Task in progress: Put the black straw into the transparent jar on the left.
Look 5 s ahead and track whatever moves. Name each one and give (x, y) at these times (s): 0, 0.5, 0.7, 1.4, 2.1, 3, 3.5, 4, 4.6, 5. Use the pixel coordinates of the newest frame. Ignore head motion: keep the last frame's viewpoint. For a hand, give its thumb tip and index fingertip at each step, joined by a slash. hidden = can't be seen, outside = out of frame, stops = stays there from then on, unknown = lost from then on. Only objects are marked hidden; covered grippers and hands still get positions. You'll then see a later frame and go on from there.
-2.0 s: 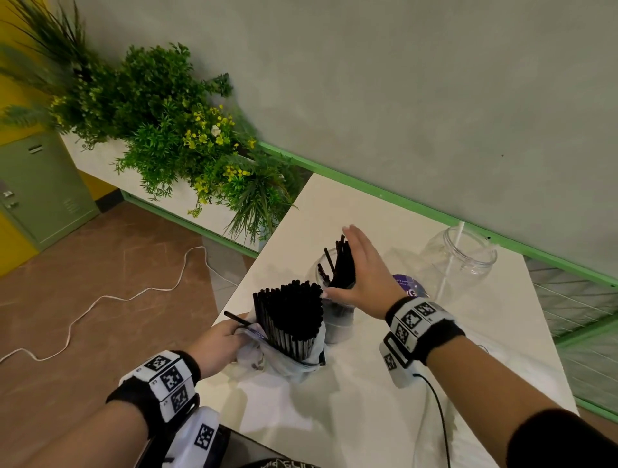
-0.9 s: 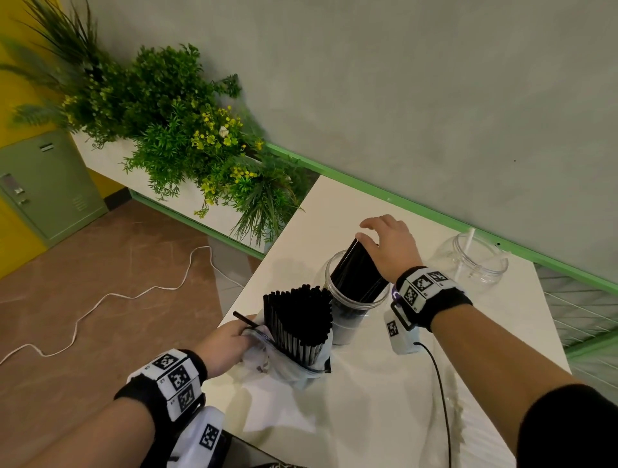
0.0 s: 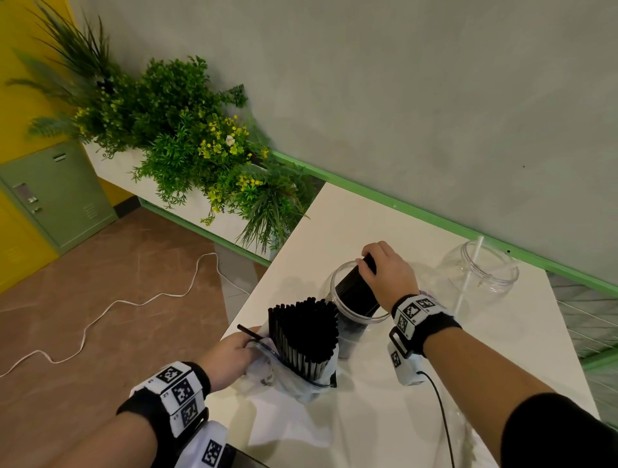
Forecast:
translucent zip bag of black straws: (300, 361) (301, 368) (297, 369) (294, 386) (298, 380) stops
bunch of black straws: (357, 289) (362, 298) (363, 311) (363, 311) (363, 311) (356, 302) (353, 298) (356, 301) (365, 300) (357, 300)
bunch of black straws: hidden hidden hidden (344, 356) (383, 317) (387, 277) (364, 288) hidden hidden hidden
left hand: (260, 350)/(280, 346) (265, 353)/(279, 358) (269, 356)/(280, 362) (266, 374)/(257, 362) (273, 365)/(263, 361) (263, 367)/(261, 361) (262, 365)/(259, 362) stops
right hand: (360, 259)/(364, 257) (363, 295)/(370, 270) (307, 389)/(341, 312) (305, 372)/(337, 348) (380, 271)/(376, 273) (391, 236)/(392, 233) (360, 274)/(365, 252) (338, 273)/(336, 275) (365, 298)/(370, 259) (347, 270)/(352, 267)

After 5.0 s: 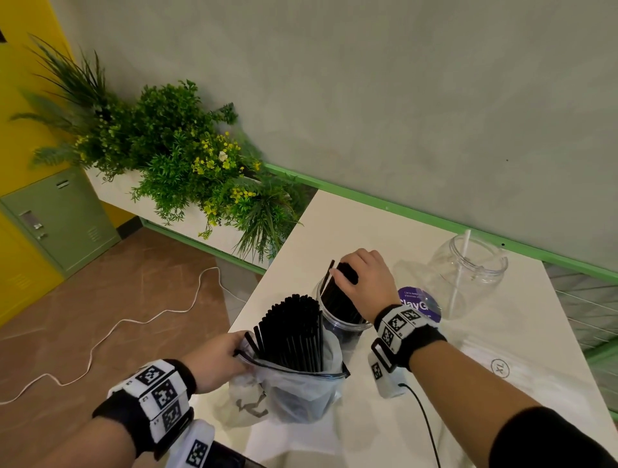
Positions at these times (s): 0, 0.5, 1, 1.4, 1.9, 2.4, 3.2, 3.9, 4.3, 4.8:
bunch of black straws: hidden hidden hidden hidden hidden (307, 345) (348, 328) (397, 259) (378, 268) (364, 292)
left hand: (252, 363)/(252, 360) (254, 367)/(254, 361) (257, 364)/(258, 357) (254, 364)/(256, 355) (250, 366)/(254, 357) (258, 370)/(253, 357) (276, 370)/(270, 350) (277, 363)/(259, 355) (276, 365)/(251, 353) (274, 366)/(250, 354)
right hand: (333, 269)/(340, 266) (339, 255)/(342, 243) (331, 292)/(353, 242) (338, 263)/(342, 258) (321, 303)/(331, 264) (282, 366)/(298, 328) (330, 310)/(333, 315) (422, 199)/(438, 195) (389, 223)/(405, 220) (353, 278)/(371, 247)

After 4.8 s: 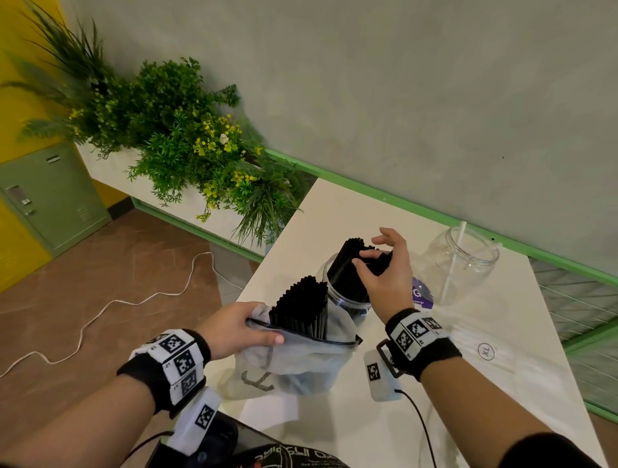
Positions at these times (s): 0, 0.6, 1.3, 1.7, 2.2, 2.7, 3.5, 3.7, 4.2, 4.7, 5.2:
bunch of black straws: hidden hidden hidden hidden hidden hidden hidden hidden hidden (327, 318) (350, 307)
left hand: (285, 337)/(257, 329) (284, 338)/(254, 331) (286, 337)/(269, 334) (287, 333)/(271, 326) (283, 336)/(268, 329) (282, 333)/(271, 326) (282, 333)/(269, 330) (284, 334)/(267, 329) (284, 335)/(270, 329) (284, 343)/(275, 333) (280, 343)/(274, 335)
right hand: (358, 259)/(378, 231) (358, 269)/(351, 249) (346, 243)/(345, 242) (353, 262)/(354, 240) (319, 256)/(345, 215) (338, 241)/(349, 233) (330, 255)/(340, 246) (339, 238)/(349, 242) (334, 266)/(345, 243) (298, 334)/(311, 310) (333, 291)/(339, 296)

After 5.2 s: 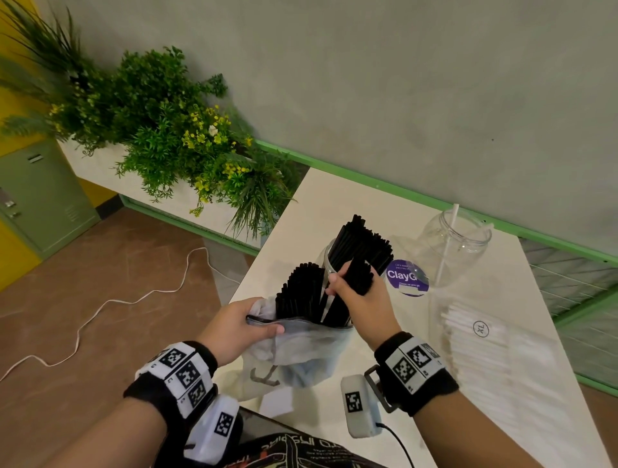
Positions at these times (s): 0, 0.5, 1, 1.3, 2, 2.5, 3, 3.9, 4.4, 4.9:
translucent zip bag of black straws: (297, 340) (297, 338) (303, 339) (303, 338) (300, 340) (299, 342) (296, 342) (300, 318) (302, 331) (302, 332)
bunch of black straws: (358, 246) (358, 246) (358, 246) (358, 246) (358, 246) (356, 251) (362, 245) (362, 245) (362, 245) (346, 249)
bunch of black straws: (350, 290) (385, 252) (386, 261) (417, 228) (368, 257) hidden hidden hidden hidden hidden
single black straw: hidden hidden hidden hidden hidden hidden (357, 266) (313, 249) hidden hidden
left hand: (282, 330)/(276, 322) (286, 328)/(266, 326) (296, 325)/(273, 322) (295, 320)/(270, 317) (289, 325)/(266, 325) (287, 325)/(272, 326) (283, 325)/(275, 325) (276, 318)/(275, 309) (280, 326)/(274, 316) (280, 326)/(272, 318)
right hand: (332, 276)/(338, 280) (392, 205)/(396, 196) (391, 216)/(396, 209) (435, 182)/(440, 180) (362, 226)/(375, 208) (363, 247)/(363, 228) (348, 255)/(345, 256) (328, 309)/(331, 279) (325, 308)/(345, 270) (323, 253)/(347, 202)

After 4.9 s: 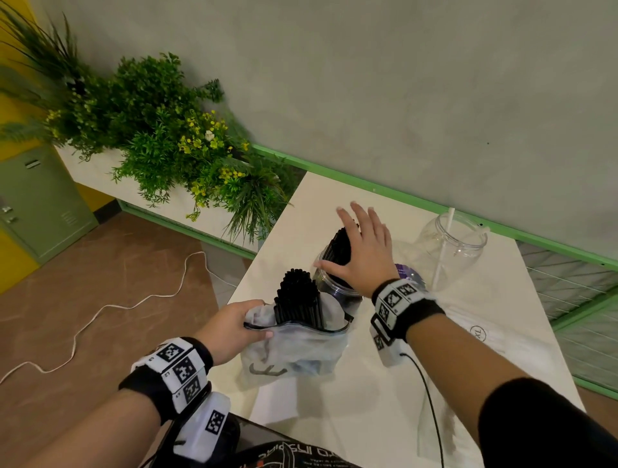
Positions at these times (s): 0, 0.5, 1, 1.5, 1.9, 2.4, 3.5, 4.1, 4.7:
bunch of black straws: hidden hidden hidden hidden hidden hidden (317, 302) (354, 267) (361, 252)
right hand: (317, 259)/(341, 208) (334, 229)/(342, 208) (354, 259)/(357, 226) (325, 246)/(334, 232) (337, 229)/(341, 217) (348, 220)/(346, 212) (294, 318)/(314, 304) (348, 229)/(358, 234) (360, 200)/(369, 193)

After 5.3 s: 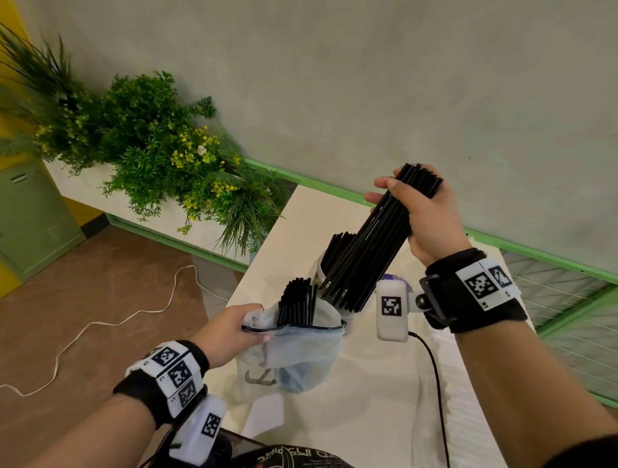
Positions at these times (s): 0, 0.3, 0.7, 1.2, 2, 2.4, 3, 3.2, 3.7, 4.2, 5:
bunch of black straws: (380, 238) (395, 221) (375, 240) (356, 257) (364, 265) hidden hidden hidden hidden hidden hidden
right hand: (391, 182)/(399, 176) (416, 168)/(427, 164) (389, 197)/(397, 193) (345, 239)/(349, 235) (356, 253)/(370, 233) (347, 260)/(353, 229) (320, 259)/(325, 226) (322, 245)/(332, 236) (332, 235)/(340, 227) (343, 265)/(350, 231) (331, 238)/(338, 238)

